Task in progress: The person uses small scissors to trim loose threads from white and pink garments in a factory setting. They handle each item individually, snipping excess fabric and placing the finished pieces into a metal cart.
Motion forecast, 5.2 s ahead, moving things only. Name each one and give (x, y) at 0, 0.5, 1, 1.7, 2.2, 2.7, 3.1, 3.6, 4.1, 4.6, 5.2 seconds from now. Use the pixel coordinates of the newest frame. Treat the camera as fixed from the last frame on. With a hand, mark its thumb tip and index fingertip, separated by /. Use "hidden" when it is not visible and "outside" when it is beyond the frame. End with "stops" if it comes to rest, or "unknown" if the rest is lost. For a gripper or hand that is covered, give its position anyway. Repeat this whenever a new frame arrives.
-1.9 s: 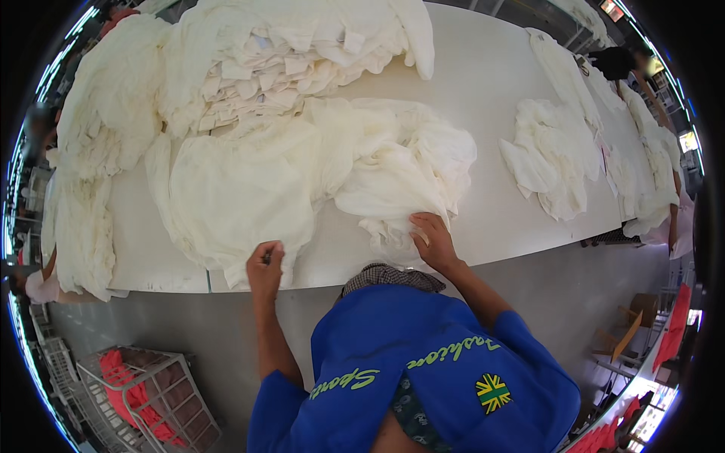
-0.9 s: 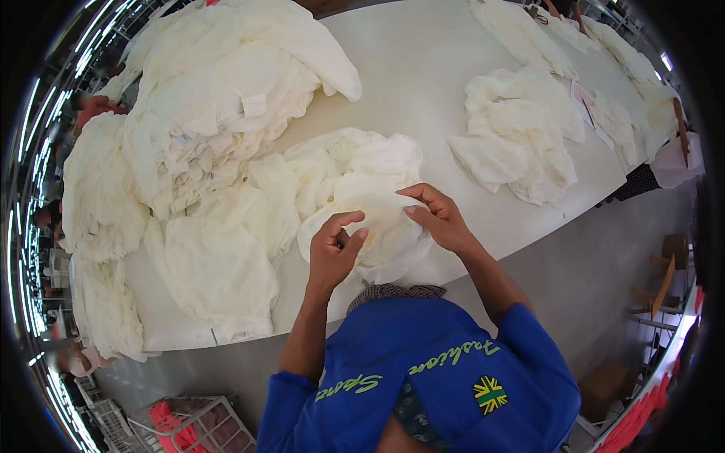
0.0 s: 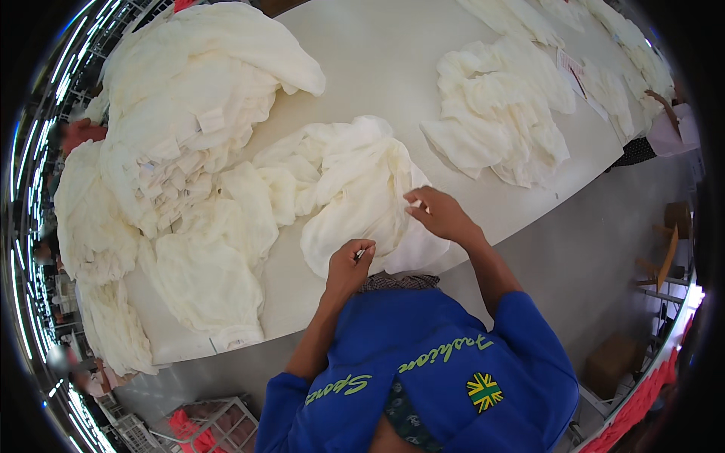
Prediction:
small black scissors: (358, 255) (382, 261) (377, 275) (308, 243) (310, 234) (344, 255) (327, 247) (302, 242) (271, 225) (312, 243) (310, 254)
white long-sleeved garment: (362, 204) (364, 201) (365, 205) (354, 206) (354, 209) (346, 209) (351, 206) (358, 211) (357, 196) (346, 203) (354, 208)
left hand: (373, 251)/(372, 246) (392, 262)/(389, 250) (395, 274)/(391, 268) (332, 229)/(330, 236) (328, 216)/(327, 215) (373, 244)/(353, 237) (345, 234)/(342, 229) (330, 230)/(325, 226) (284, 208)/(282, 209) (310, 206)/(311, 216) (333, 243)/(323, 251)
right hand: (410, 210)/(409, 200) (411, 207)/(408, 214) (432, 188)/(416, 179) (390, 264)/(383, 246) (370, 233)/(359, 219) (382, 208)/(375, 225) (399, 185)/(381, 193) (389, 195)/(386, 179) (445, 111)/(437, 126) (377, 236)/(367, 194) (397, 221)/(407, 216)

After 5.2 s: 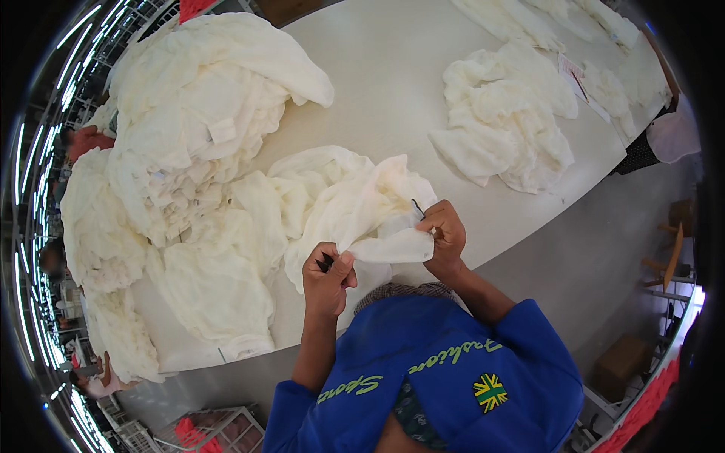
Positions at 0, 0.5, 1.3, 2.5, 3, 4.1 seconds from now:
small black scissors: (325, 263) (376, 286) (341, 246) (339, 264) (401, 285) (208, 326)
white long-sleeved garment: (368, 217) (365, 228) (371, 225) (353, 246) (375, 229) (298, 263)
left hand: (347, 252)/(338, 260) (398, 285)/(393, 290) (362, 233)/(365, 233) (359, 253)/(354, 244) (412, 284)/(416, 273) (230, 308)/(215, 301)
right hand: (409, 230)/(420, 225) (413, 238)/(426, 231) (397, 274)/(408, 267) (430, 179)/(412, 163) (452, 160)/(441, 145) (382, 144)/(370, 136)

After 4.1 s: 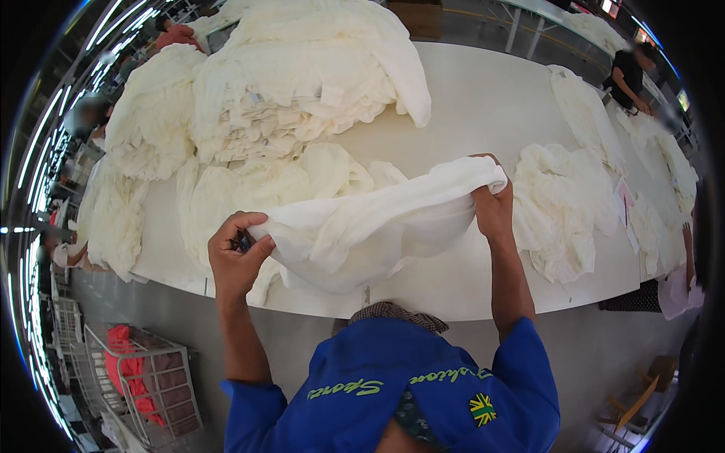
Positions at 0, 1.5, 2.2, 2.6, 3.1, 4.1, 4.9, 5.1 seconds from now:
small black scissors: (241, 241) (193, 269) (212, 274) (190, 268) (204, 279) (182, 256) (280, 270) (289, 275)
white long-sleeved garment: (362, 229) (252, 206) (258, 213) (246, 208) (257, 212) (266, 222) (277, 215) (282, 212)
left hand: (272, 236)/(264, 222) (198, 266)/(199, 263) (218, 266)/(219, 268) (196, 260)/(198, 262) (206, 271)/(208, 270) (186, 250)/(184, 251) (289, 263)/(294, 265) (299, 270)/(303, 272)
right hand: (470, 174)/(466, 164) (296, 280)/(288, 263) (294, 276)/(291, 267) (273, 248)/(276, 251) (295, 280)/(290, 280) (329, 285)/(317, 283) (345, 246)/(352, 235) (357, 221)/(374, 216)

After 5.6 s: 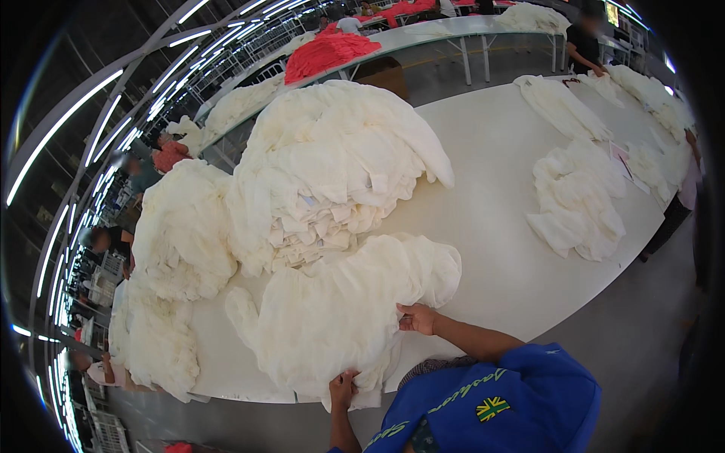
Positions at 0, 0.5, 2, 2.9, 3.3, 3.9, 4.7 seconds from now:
small black scissors: (343, 378) hidden hidden (371, 363) stops
left hand: (348, 369)/(359, 373) (340, 366)/(351, 366) (383, 352)/(378, 349) (376, 354)/(383, 357) (379, 356)/(385, 361) (381, 354)/(387, 358) (379, 355)/(382, 356)
right hand: (397, 305)/(392, 309) (397, 295)/(402, 297) (394, 287)/(385, 294) (401, 251)/(384, 255) (413, 228)/(410, 222) (447, 193)/(446, 190) (430, 306)/(432, 284)

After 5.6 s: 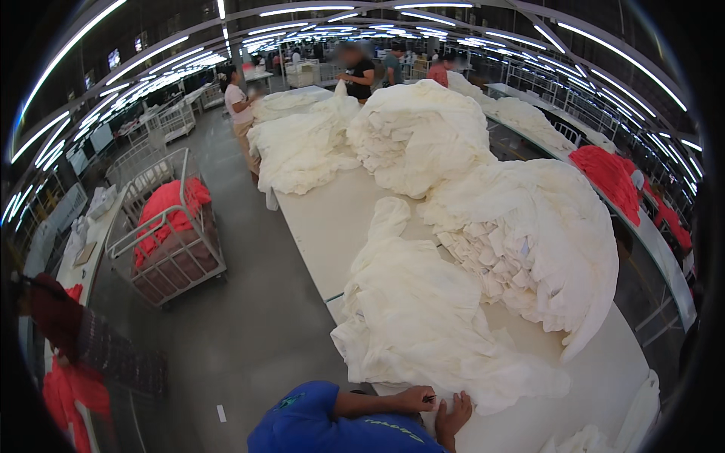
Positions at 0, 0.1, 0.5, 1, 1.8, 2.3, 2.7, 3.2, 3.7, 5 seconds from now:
small black scissors: (428, 399) (425, 401) (408, 413) (363, 436) (260, 414) (229, 374) (210, 343) (180, 259) (167, 216) (183, 178)
left hand: (434, 409)/(431, 404) (428, 410)/(426, 405) (414, 417)/(417, 414) (365, 438)/(369, 434) (263, 417)/(263, 417) (253, 392)/(255, 393) (214, 341)/(216, 342) (182, 254)/(185, 256) (169, 212)/(170, 213) (184, 177)/(183, 178)
right hand: (444, 404)/(456, 397) (443, 403)/(454, 397) (446, 402)/(454, 395) (409, 417)/(410, 408) (398, 388)/(408, 379) (393, 376)/(405, 372) (332, 345)/(341, 350) (250, 271)/(257, 276) (253, 241)/(257, 245) (205, 174)/(206, 177)

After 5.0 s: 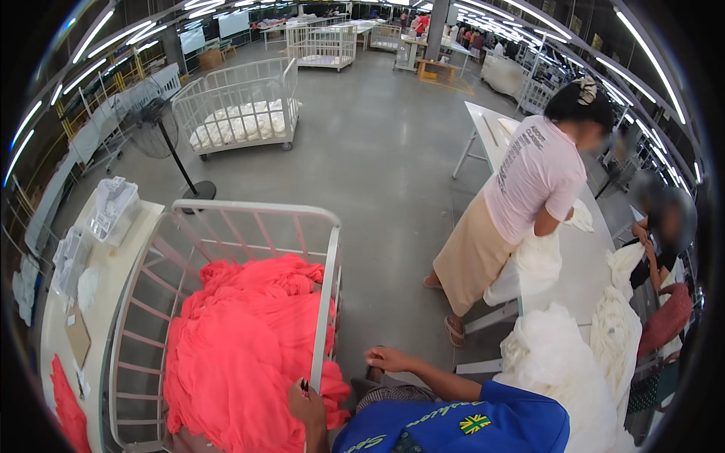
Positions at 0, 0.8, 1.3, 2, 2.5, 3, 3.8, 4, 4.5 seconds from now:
small black scissors: (305, 386) hidden hidden (280, 236) (251, 186) (211, 197) (152, 192) (145, 191) (136, 200)
left hand: (308, 389)/(304, 384) (308, 370)/(302, 377) (291, 322)/(286, 331) (278, 235)/(277, 234) (252, 185)/(248, 183) (212, 195)/(210, 197) (153, 190)/(152, 192) (145, 188)/(145, 191) (136, 196)/(136, 201)
right hand: (369, 366)/(365, 359) (313, 244)/(305, 229) (317, 247)/(298, 242) (338, 180)/(337, 182) (279, 179)/(278, 182) (247, 182)/(248, 185) (185, 194)/(187, 196) (172, 197)/(174, 199) (143, 208)/(144, 210)

